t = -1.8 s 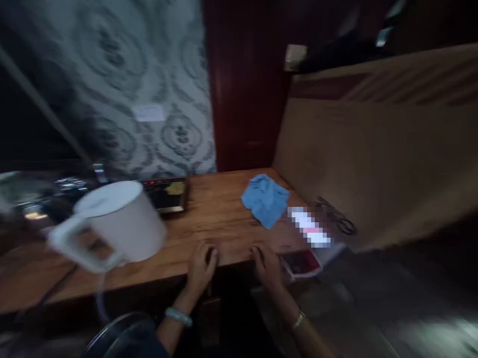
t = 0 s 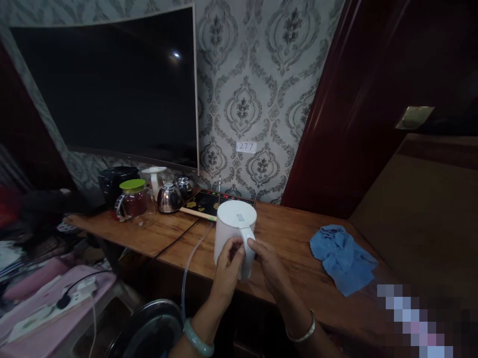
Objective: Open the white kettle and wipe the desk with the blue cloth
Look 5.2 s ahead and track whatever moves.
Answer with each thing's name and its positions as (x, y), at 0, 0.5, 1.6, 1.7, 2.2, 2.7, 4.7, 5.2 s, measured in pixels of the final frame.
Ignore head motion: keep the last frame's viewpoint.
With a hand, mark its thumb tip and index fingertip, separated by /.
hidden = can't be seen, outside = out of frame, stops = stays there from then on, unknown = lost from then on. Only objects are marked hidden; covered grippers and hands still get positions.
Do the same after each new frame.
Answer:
white electric kettle: (235, 235) (236, 236) (236, 237) (236, 237) (238, 244) (231, 232) (224, 226) (224, 226)
left hand: (246, 246)/(245, 242) (245, 245)/(245, 242) (245, 245)/(245, 242) (244, 245)/(244, 242) (239, 252)/(242, 249) (217, 242)/(210, 228) (211, 195)/(214, 198) (211, 191)/(214, 187)
right hand: (248, 240)/(244, 249) (248, 240)/(243, 249) (249, 240)/(245, 250) (249, 239)/(243, 250) (256, 242)/(249, 242) (259, 218)/(253, 228) unknown

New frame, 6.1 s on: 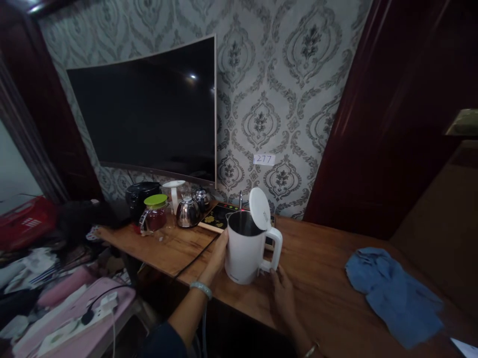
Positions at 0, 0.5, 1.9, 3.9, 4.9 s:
blue cloth: (392, 292) (392, 292) (392, 292) (371, 263) (372, 310)
left hand: (227, 231)/(234, 224) (225, 261)/(223, 251) (237, 265)/(237, 273) unknown

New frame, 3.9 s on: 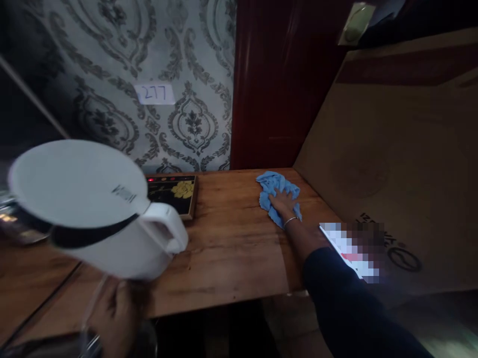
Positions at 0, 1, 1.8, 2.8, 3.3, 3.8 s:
blue cloth: (279, 197) (281, 242) (252, 324) (263, 256) (202, 324) (279, 199)
right hand: (271, 195)/(274, 189) (263, 243)/(274, 222) (274, 316)/(256, 297) (244, 263)/(243, 240) (199, 345)/(176, 334) (275, 202)/(268, 185)

